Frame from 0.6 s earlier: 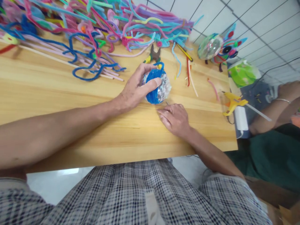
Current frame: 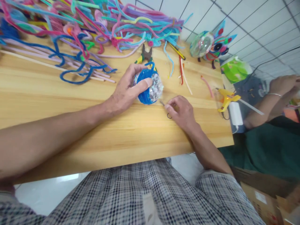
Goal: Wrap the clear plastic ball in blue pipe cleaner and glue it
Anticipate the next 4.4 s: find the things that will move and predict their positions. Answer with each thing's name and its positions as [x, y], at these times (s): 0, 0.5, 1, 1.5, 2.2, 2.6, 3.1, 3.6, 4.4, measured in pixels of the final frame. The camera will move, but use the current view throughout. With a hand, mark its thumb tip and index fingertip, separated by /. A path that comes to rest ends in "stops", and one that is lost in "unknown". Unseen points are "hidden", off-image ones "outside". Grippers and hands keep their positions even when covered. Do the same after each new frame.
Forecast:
small metal scissors: [166, 109] [169, 109] [164, 104] [160, 104] [159, 104] [157, 105] stops
right hand: [166, 105]/[168, 108] [169, 109]/[169, 111] [160, 101]/[159, 103] [158, 101]/[156, 103] [156, 102]/[156, 103] [155, 104]/[155, 105] stops

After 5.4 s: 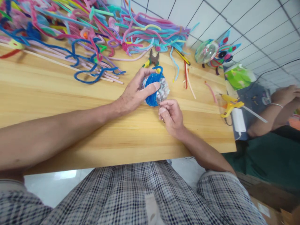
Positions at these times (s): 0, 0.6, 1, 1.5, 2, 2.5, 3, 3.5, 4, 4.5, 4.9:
small metal scissors: [161, 110] [161, 109] [162, 110] [168, 107] [173, 99] hidden hidden hidden hidden hidden hidden
left hand: [159, 85]/[158, 74] [158, 85]/[158, 73] [158, 85]/[157, 74] [159, 85]/[158, 74] [159, 85]/[157, 75] [161, 88]/[159, 75] [160, 89]/[159, 76] [159, 89]/[158, 75] [160, 89]/[158, 76] [162, 91]/[159, 77] [161, 92]/[159, 78]
right hand: [160, 109]/[159, 105] [161, 108]/[160, 105] [161, 109]/[161, 105] [165, 106]/[165, 102] [161, 106]/[169, 88] [156, 104]/[167, 84] stops

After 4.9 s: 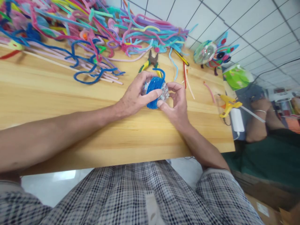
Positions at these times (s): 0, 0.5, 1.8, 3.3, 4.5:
clear plastic ball wrapped in blue pipe cleaner: [155, 92] [155, 92] [156, 93] [159, 100] [159, 102]
left hand: [160, 93]/[157, 79] [160, 93]/[158, 79] [161, 94]/[159, 79] [163, 107]/[166, 90] [166, 105]/[165, 91]
right hand: [156, 102]/[166, 85] [157, 102]/[166, 85] [158, 101]/[165, 87] [167, 96]/[169, 96] [166, 98]/[169, 98]

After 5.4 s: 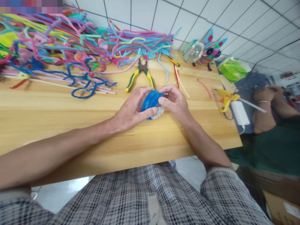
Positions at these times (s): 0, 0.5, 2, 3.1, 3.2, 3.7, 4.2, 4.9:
left hand: [157, 111]/[155, 91] [155, 111]/[155, 91] [154, 110]/[157, 97] [154, 109]/[156, 93] [153, 107]/[155, 92] [155, 102]/[155, 92] [152, 105]/[154, 90] [154, 108]/[154, 92]
right hand: [157, 100]/[159, 93] [159, 95]/[162, 95] [153, 103]/[159, 98] [157, 98]/[161, 101] [157, 99]/[161, 101] [156, 99]/[161, 102] [158, 97]/[159, 100] [158, 99]/[160, 103]

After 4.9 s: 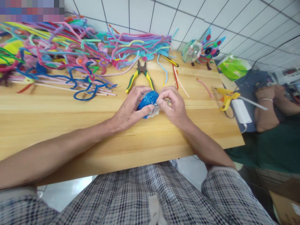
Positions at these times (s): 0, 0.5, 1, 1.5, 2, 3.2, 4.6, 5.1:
clear plastic ball wrapped in blue pipe cleaner: [149, 104] [149, 103] [149, 102] [150, 100] [150, 100] [150, 100] [151, 94] [150, 92]
left hand: [153, 108]/[153, 92] [154, 103]/[151, 91] [153, 106]/[153, 90] [153, 106]/[154, 87] [152, 107]/[153, 87] [154, 108]/[152, 87] [155, 101]/[151, 81] [155, 102]/[151, 80]
right hand: [156, 99]/[159, 103] [155, 99]/[159, 98] [154, 99]/[155, 90] stops

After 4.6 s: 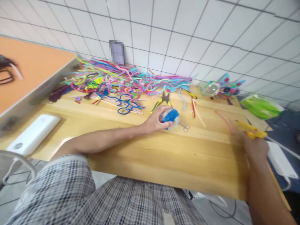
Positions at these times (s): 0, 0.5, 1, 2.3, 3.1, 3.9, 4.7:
left hand: [172, 125]/[172, 109] [173, 126]/[171, 108] [173, 125]/[172, 108] [169, 125]/[167, 106] stops

